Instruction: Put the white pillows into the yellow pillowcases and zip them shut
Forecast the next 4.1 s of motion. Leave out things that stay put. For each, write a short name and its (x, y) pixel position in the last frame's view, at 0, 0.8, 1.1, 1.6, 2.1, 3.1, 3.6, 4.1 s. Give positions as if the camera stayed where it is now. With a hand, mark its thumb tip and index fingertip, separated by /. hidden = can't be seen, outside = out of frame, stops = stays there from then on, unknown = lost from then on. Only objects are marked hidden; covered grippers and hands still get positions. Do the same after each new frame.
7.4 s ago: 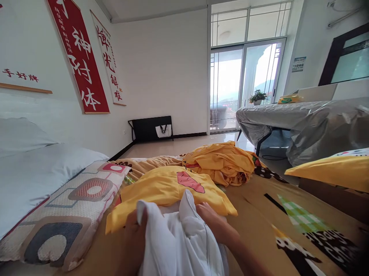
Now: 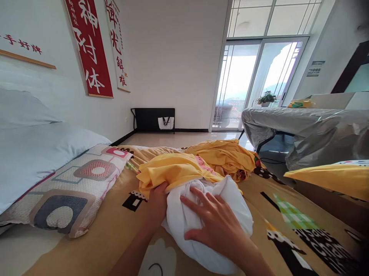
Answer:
white pillow: (205, 219) (209, 218) (208, 217) (213, 210) (229, 205) (234, 198) (231, 201) (237, 201)
yellow pillowcase with rabbit and carrot print: (176, 171) (182, 169) (181, 169) (176, 165) (178, 166) (188, 157) (180, 166) (183, 171)
left hand: (169, 187)/(171, 190) (167, 206)/(179, 194) (171, 197)/(178, 194) (165, 192)/(170, 188) (169, 195)/(171, 197) (172, 187)/(173, 178) (170, 190)/(172, 189) (186, 202)/(189, 217)
right hand: (186, 234)/(182, 197) (210, 196)/(206, 177) (206, 194)/(205, 176) (228, 189)/(228, 180) (178, 215)/(181, 194) (200, 188)/(209, 177) (178, 202)/(187, 189) (186, 197)/(183, 187)

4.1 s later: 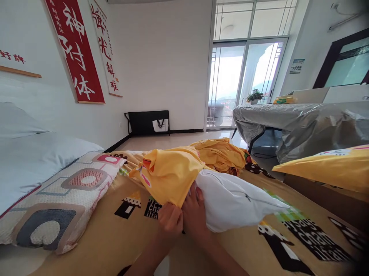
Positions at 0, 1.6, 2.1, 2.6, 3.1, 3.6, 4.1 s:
white pillow: (225, 199) (192, 221) (184, 223) (176, 224) (166, 225) (168, 230) (183, 240)
yellow pillowcase with rabbit and carrot print: (172, 173) (156, 181) (146, 191) (149, 190) (148, 184) (148, 187) (153, 194)
left hand: (175, 205)/(178, 220) (168, 199)/(168, 180) (173, 211)/(184, 202) (146, 186)/(140, 200) (142, 190)/(144, 184) (150, 208)/(155, 202) (177, 215)/(174, 225)
right hand: (177, 200)/(174, 189) (214, 220)/(202, 206) (177, 262)/(181, 266) unknown

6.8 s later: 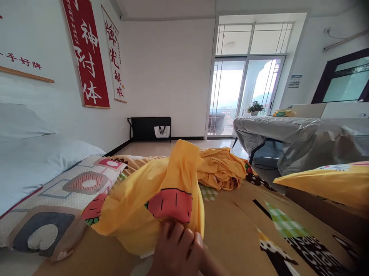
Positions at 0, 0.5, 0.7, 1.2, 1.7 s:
white pillow: hidden hidden hidden (190, 221) (165, 204)
yellow pillowcase with rabbit and carrot print: (159, 201) (218, 202) (242, 203) (186, 170) (172, 165)

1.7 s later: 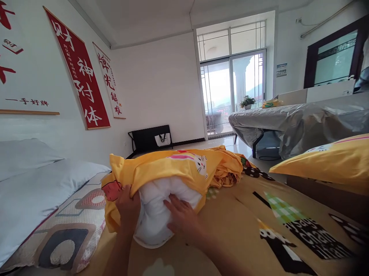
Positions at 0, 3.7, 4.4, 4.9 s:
white pillow: (164, 207) outside (161, 271) outside
yellow pillowcase with rabbit and carrot print: (164, 170) (171, 216) (176, 190) (175, 192)
left hand: (134, 190)/(135, 193) outside (84, 165)/(72, 176) (62, 152)/(56, 162)
right hand: (172, 225)/(165, 202) (252, 165)/(240, 145) (267, 126)/(264, 128) (299, 104)/(291, 109)

